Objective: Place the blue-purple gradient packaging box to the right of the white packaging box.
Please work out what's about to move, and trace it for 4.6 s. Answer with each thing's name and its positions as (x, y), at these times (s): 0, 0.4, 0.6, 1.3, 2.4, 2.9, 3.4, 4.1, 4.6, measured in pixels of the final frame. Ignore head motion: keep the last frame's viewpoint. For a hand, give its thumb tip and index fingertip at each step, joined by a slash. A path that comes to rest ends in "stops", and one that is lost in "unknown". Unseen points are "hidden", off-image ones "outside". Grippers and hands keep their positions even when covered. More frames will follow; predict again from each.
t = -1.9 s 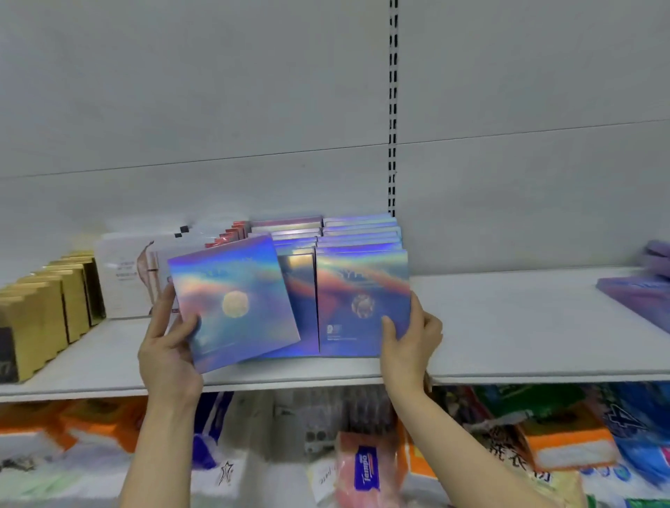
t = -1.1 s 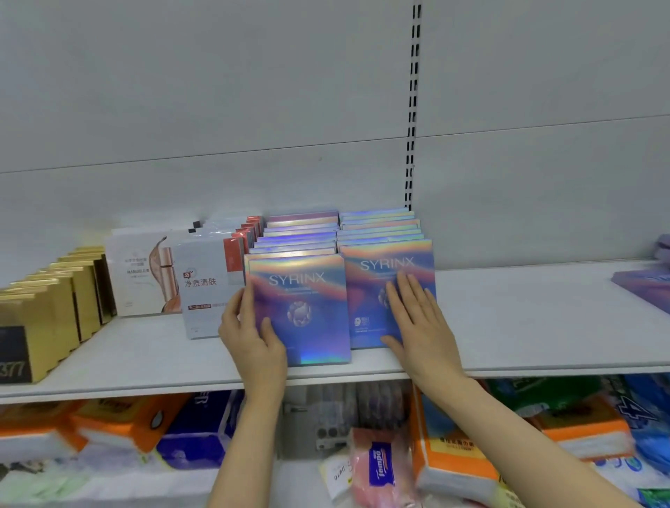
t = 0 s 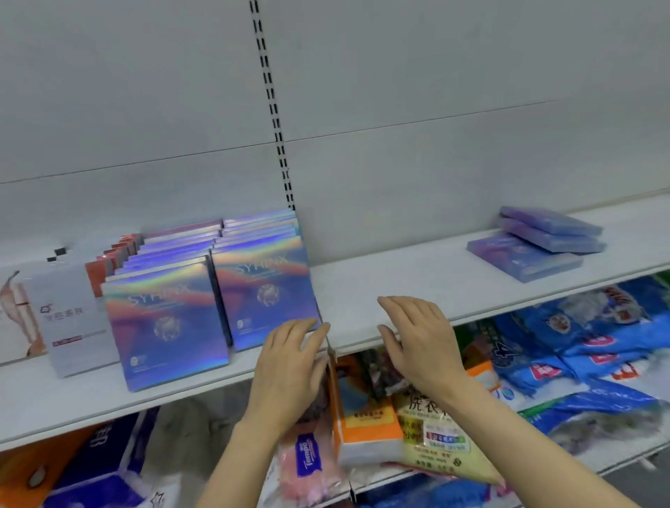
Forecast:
blue-purple gradient SYRINX box: (551, 220) (551, 220) (551, 220) (557, 218) (496, 205) (496, 208) (481, 252) (250, 339) (103, 348)
blue-purple gradient SYRINX box: (551, 239) (551, 239) (551, 239) (551, 239) (548, 237) (567, 225) (582, 262) (376, 325) (283, 297)
left hand: (322, 359)/(322, 327) (450, 311)/(449, 282) (505, 294)/(502, 269) (524, 207)/(509, 211) (459, 206)/(451, 206) (453, 200)/(448, 193) (423, 241)/(418, 231) (184, 323)/(170, 314) (30, 337)/(14, 329)
right hand: (383, 322)/(382, 300) (565, 299)/(559, 279) (624, 289)/(615, 268) (626, 231)/(620, 219) (550, 237)/(566, 229) (577, 228)/(601, 201) (598, 266)/(627, 227) (392, 324)/(423, 276) (296, 298)/(334, 257)

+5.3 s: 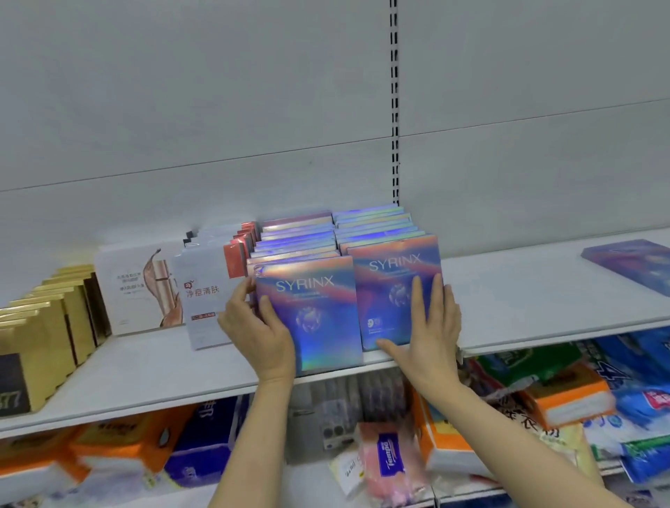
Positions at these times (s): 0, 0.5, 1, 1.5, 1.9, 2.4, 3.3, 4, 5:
blue-purple gradient SYRINX box: (397, 293) (397, 292) (394, 291) (383, 298) stops
blue-purple gradient SYRINX box: (639, 264) (639, 264) (639, 264) (639, 264) (639, 264) (657, 265) outside outside (467, 285)
left hand: (263, 294)/(251, 280) (332, 346)/(319, 302) (333, 344)/(317, 296) (395, 331)/(384, 290) (502, 312)/(488, 278) (599, 302)/(576, 274) (662, 281)/(625, 282) (657, 252)/(640, 230) (422, 249)/(408, 229)
right hand: (375, 338)/(421, 279) (387, 332)/(408, 289) (385, 339)/(405, 293) (455, 324)/(468, 291) (598, 310)/(613, 281) (669, 291)/outside outside outside (505, 317)/(522, 274)

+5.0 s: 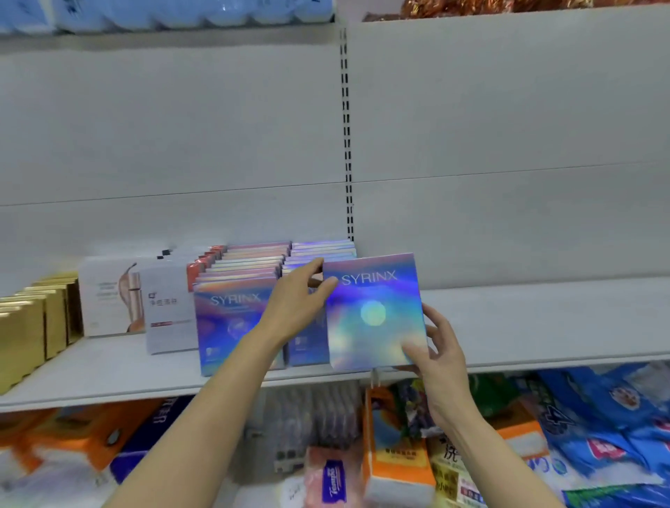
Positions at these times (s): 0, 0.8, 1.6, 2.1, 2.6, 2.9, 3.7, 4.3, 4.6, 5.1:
blue-purple gradient SYRINX box: (374, 312) (324, 323) stops
left hand: (333, 278)/(329, 261) (254, 356)/(236, 302) (251, 362)/(230, 294) (246, 309)/(201, 272) (241, 307)/(221, 284) (267, 288)/(224, 225) (301, 312)/(312, 248) (276, 361)/(271, 295) (274, 356)/(267, 299) (257, 347)/(247, 294)
right hand: (401, 342)/(416, 306) (321, 354)/(339, 308) (317, 352)/(344, 289) (311, 318)/(348, 271) (316, 307)/(365, 269) (314, 305)/(364, 263) (353, 236)/(325, 251) (311, 340)/(318, 291) (307, 339)/(314, 295) (269, 337)/(275, 293)

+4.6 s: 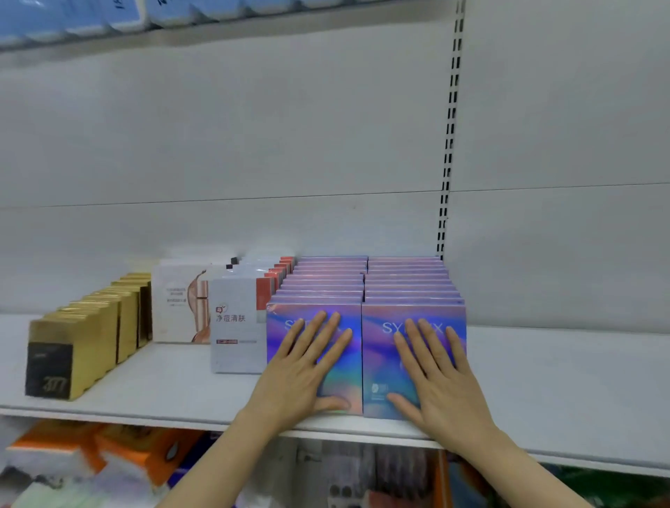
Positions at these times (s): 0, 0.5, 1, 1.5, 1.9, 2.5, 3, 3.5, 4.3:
left hand: (350, 401)/(344, 330) (332, 391)/(323, 323) (244, 324)/(232, 250) (246, 313)/(264, 251) (257, 311)/(268, 254) (233, 318)/(235, 247) (179, 308)/(186, 248) (204, 290)/(197, 252) (96, 268)/(100, 251)
right hand: (390, 386)/(401, 331) (348, 382)/(357, 327) (284, 349)/(303, 300) (276, 346)/(298, 301) (275, 345)/(298, 301) (271, 347)/(296, 299) (220, 312)/(250, 279) (226, 300)/(251, 274) (143, 310)/(183, 283)

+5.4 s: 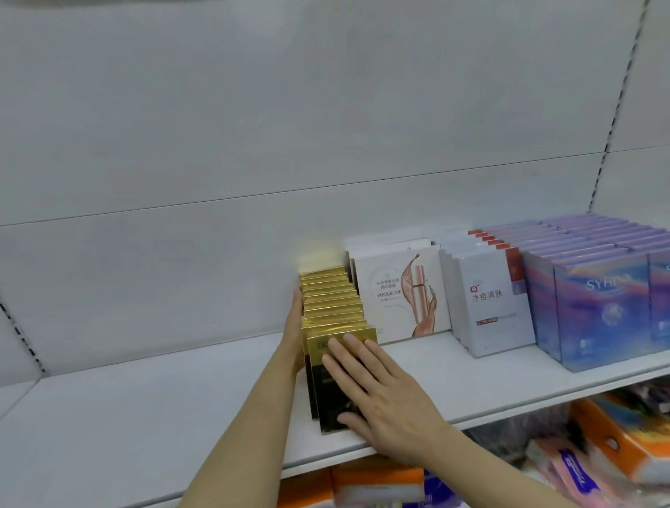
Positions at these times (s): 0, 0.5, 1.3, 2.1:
left hand: (299, 288)/(336, 299) (305, 288)/(329, 295) (301, 313)/(304, 299) (390, 388)/(373, 311)
right hand: (338, 410)/(332, 350) (346, 405)/(340, 349) (363, 375)/(383, 314) (428, 348)/(434, 301)

